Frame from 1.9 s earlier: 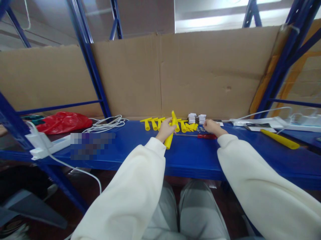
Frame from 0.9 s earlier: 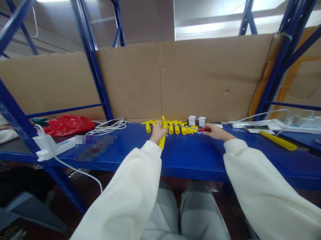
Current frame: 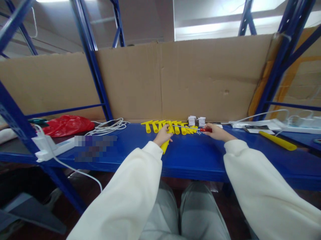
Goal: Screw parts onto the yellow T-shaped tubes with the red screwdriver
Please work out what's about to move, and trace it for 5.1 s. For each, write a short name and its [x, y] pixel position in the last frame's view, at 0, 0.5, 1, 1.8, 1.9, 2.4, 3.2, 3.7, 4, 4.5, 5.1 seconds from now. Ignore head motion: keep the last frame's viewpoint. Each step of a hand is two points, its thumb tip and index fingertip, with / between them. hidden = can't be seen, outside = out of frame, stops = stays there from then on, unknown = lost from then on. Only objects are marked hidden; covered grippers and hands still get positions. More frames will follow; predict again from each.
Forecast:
yellow T-shaped tube: [167, 139] [167, 139] [168, 139] [174, 137] [175, 138] [173, 138] stops

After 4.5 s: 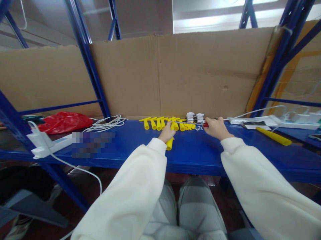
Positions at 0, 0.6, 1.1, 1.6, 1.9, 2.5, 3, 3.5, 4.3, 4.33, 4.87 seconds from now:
red screwdriver: [204, 125] [204, 126] [204, 127] [204, 127] [204, 128] [204, 128] [206, 131] [200, 134] stops
left hand: [176, 131]/[173, 121] [175, 132]/[172, 120] [174, 133]/[171, 121] [174, 133]/[172, 121] [175, 133]/[171, 121] [175, 132]/[173, 122] [176, 132]/[172, 121] [177, 132]/[176, 118] [180, 134]/[181, 120] stops
right hand: [205, 125]/[204, 124] [204, 127]/[203, 127] [205, 129]/[204, 129] [204, 129]/[205, 130] [204, 130]/[204, 130] [204, 130]/[205, 130] [206, 134]/[207, 133] [199, 136]/[195, 134] [180, 121]/[185, 123] stops

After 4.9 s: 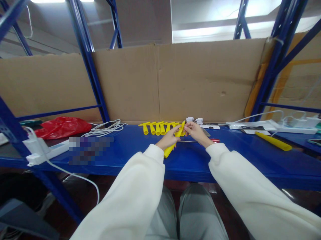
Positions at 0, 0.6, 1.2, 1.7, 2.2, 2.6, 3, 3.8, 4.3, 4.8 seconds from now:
yellow T-shaped tube: [174, 140] [175, 140] [172, 137] [172, 139] [175, 139] [189, 133] [196, 133] [172, 122] [172, 134] [172, 134]
thin metal blade: hidden hidden hidden hidden hidden [203, 131] [206, 131] [201, 129] [187, 129] [188, 128]
left hand: [179, 140]/[181, 125] [181, 139]/[182, 124] [177, 134]/[175, 120] [178, 136]/[176, 122] [182, 134]/[180, 123] [195, 126]/[196, 125] [200, 128]/[204, 126] [173, 126]/[181, 113] [169, 137]/[183, 132] [170, 137]/[183, 131]
right hand: [180, 125]/[185, 127] [183, 126]/[186, 126] [204, 123]/[204, 122] [207, 132]/[205, 132] [202, 132]/[199, 134] [204, 129]/[203, 130] [210, 127]/[207, 126] [198, 128]/[195, 130] [184, 133]/[189, 134] [189, 130]/[191, 133]

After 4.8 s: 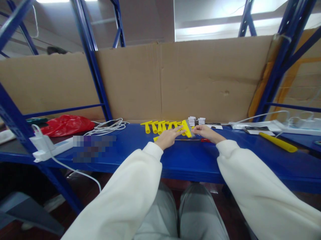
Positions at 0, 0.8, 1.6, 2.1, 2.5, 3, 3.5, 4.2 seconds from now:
yellow T-shaped tube: [174, 133] [173, 133] [174, 134] [174, 134] [172, 128] [172, 128] [173, 130] [149, 119]
small yellow plastic cover: hidden hidden hidden hidden [196, 115] [189, 118] [182, 123] [150, 109]
left hand: [172, 136]/[185, 131] [172, 136]/[186, 131] [172, 136]/[186, 131] [172, 137]/[187, 131] [170, 132]/[179, 121] [170, 132]/[177, 121] [171, 134]/[180, 120] [152, 123]/[148, 116]
right hand: [191, 130]/[193, 133] [206, 130]/[211, 133] [207, 131]/[210, 132] [192, 128]/[184, 121] [195, 121]/[192, 118] [189, 127]/[191, 124] [180, 123]/[180, 122] [198, 115]/[197, 118]

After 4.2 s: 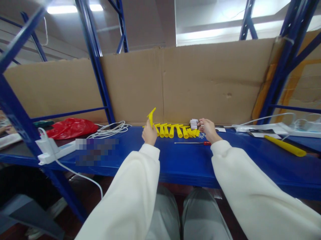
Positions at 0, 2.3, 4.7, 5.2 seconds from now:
yellow T-shaped tube: [151, 122] [145, 131] stops
yellow T-shaped tube: [283, 145] hidden [169, 127] [172, 128]
black and white packaging card: [264, 133] hidden [221, 127] [220, 127]
left hand: [154, 126]/[150, 119] [166, 121]/[164, 112] [172, 127]/[165, 118] [176, 128]/[168, 118]

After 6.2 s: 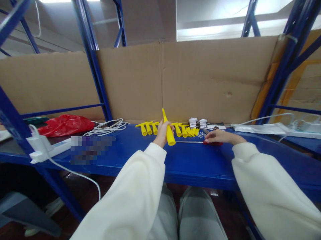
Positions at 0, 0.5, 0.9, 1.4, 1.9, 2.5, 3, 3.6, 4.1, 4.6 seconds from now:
red screwdriver: [205, 142] [205, 141] [207, 137] [206, 131] [205, 134] [206, 134] [205, 134] [206, 134] [205, 137] [204, 136]
yellow T-shaped tube: [168, 129] [170, 130] [167, 131] [165, 137] stops
left hand: [172, 123]/[169, 118] [176, 124]/[173, 122] [172, 128]/[171, 124] [170, 137]/[171, 133] [171, 138]/[173, 135] [170, 139]/[171, 137] [171, 140]/[170, 138] [171, 139]/[170, 138] [170, 139]/[169, 137] [171, 137]/[170, 134]
right hand: [203, 142]/[206, 141] [204, 147]/[208, 143] [206, 140]/[208, 136] [206, 132]/[208, 130] [205, 135]/[206, 133] [207, 135]/[206, 134] [206, 135]/[206, 135] [206, 136]/[206, 135] [205, 139]/[206, 139] [206, 138]/[203, 137]

